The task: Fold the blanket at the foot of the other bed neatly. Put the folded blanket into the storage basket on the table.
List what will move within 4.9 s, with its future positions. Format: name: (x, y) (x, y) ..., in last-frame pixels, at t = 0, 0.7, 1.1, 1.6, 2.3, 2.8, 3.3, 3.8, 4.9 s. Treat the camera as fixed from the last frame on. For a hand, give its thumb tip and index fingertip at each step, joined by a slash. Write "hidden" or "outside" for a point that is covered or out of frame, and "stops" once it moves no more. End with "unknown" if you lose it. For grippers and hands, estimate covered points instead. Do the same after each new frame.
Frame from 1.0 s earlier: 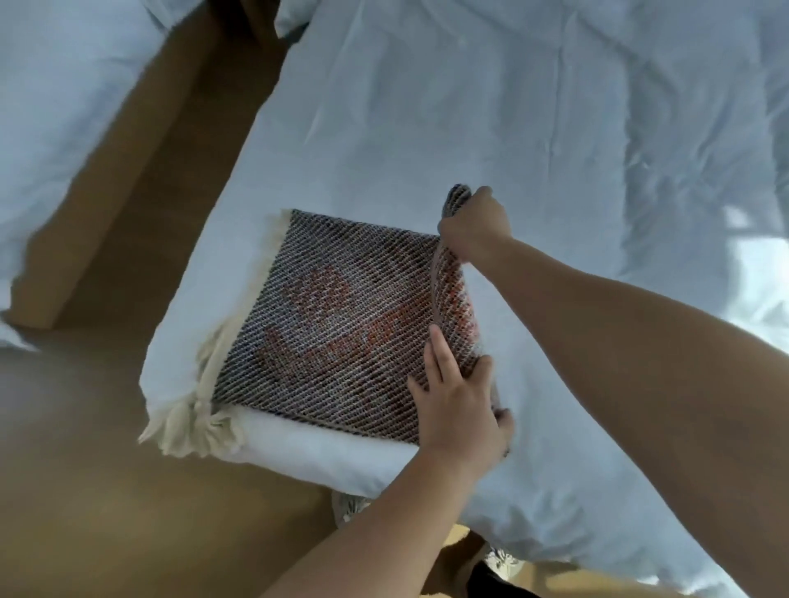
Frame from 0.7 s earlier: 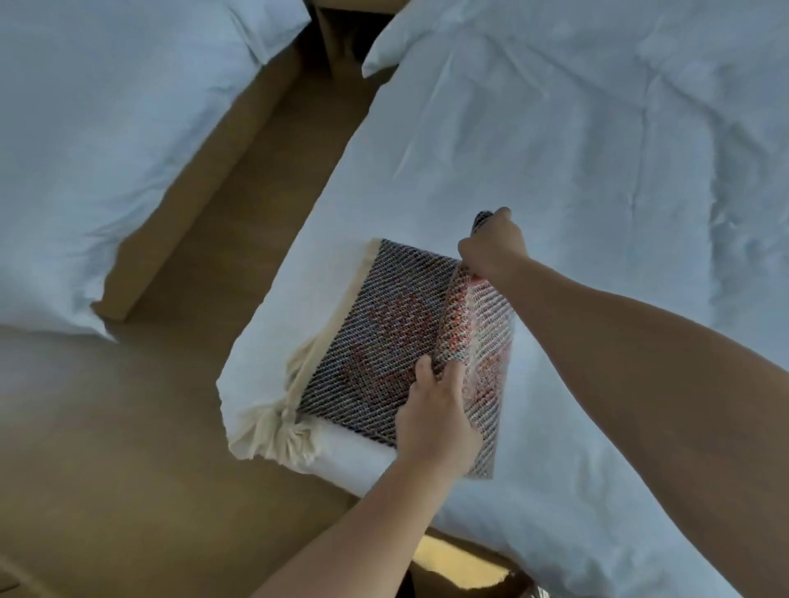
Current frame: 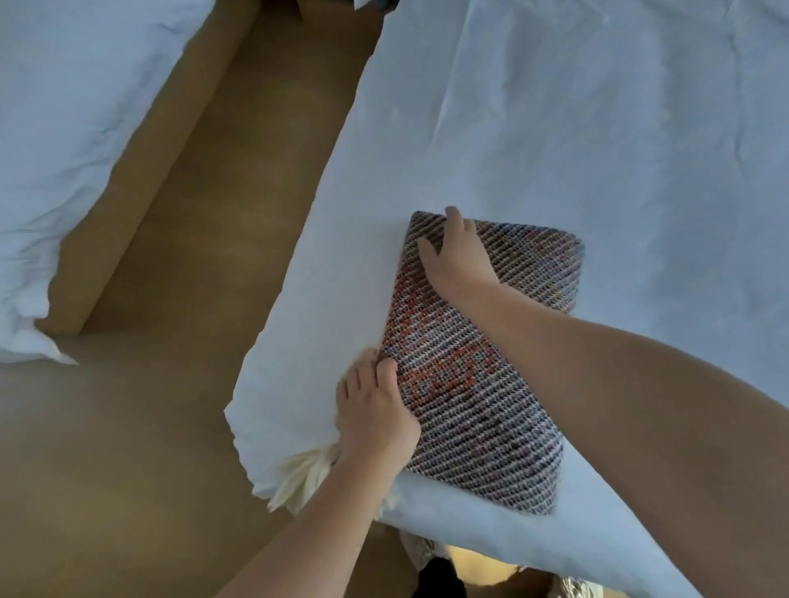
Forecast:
woven patterned blanket with tassels: (475, 364) (483, 356) (474, 353) (491, 361) hidden hidden hidden hidden hidden
left hand: (397, 402)/(390, 359) (441, 328)/(411, 285) (438, 306)/(398, 287) (457, 297)/(436, 287) unknown
right hand: (426, 237)/(449, 210) (495, 374)/(528, 331) (498, 424)/(539, 382) (544, 344)/(565, 335) unknown

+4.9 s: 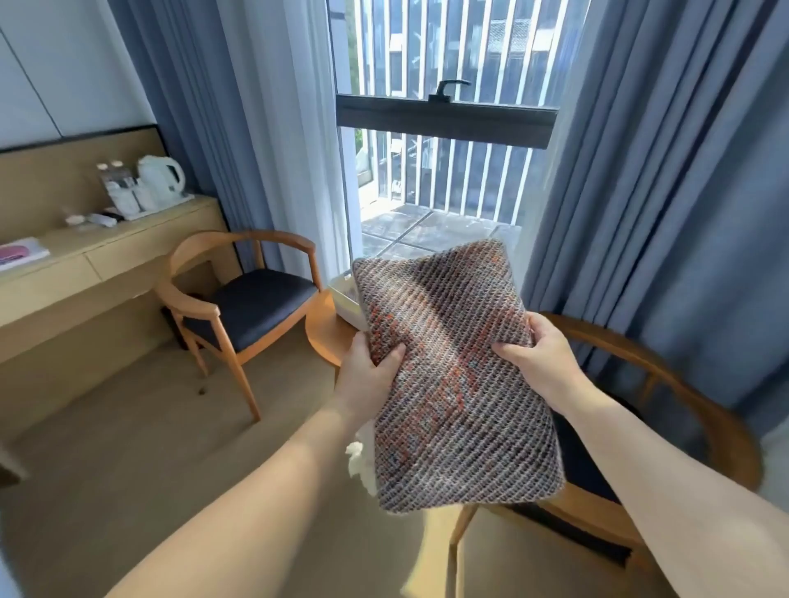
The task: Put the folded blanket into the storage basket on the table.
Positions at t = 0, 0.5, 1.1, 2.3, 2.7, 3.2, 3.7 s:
woven patterned blanket with tassels: (454, 376) (422, 287) (411, 224) (388, 279) (385, 286) stops
left hand: (404, 339)/(388, 328) (391, 261)/(380, 258) (385, 208)/(374, 209) (363, 282)/(351, 295) (358, 290)/(348, 292) (394, 309)/(376, 302) (399, 304)/(378, 293)
right hand: (487, 339)/(498, 318) (446, 266)/(451, 251) (429, 211)/(433, 201) (392, 266)/(392, 263) (396, 276)/(390, 269) (407, 297)/(408, 289) (405, 295)/(404, 284)

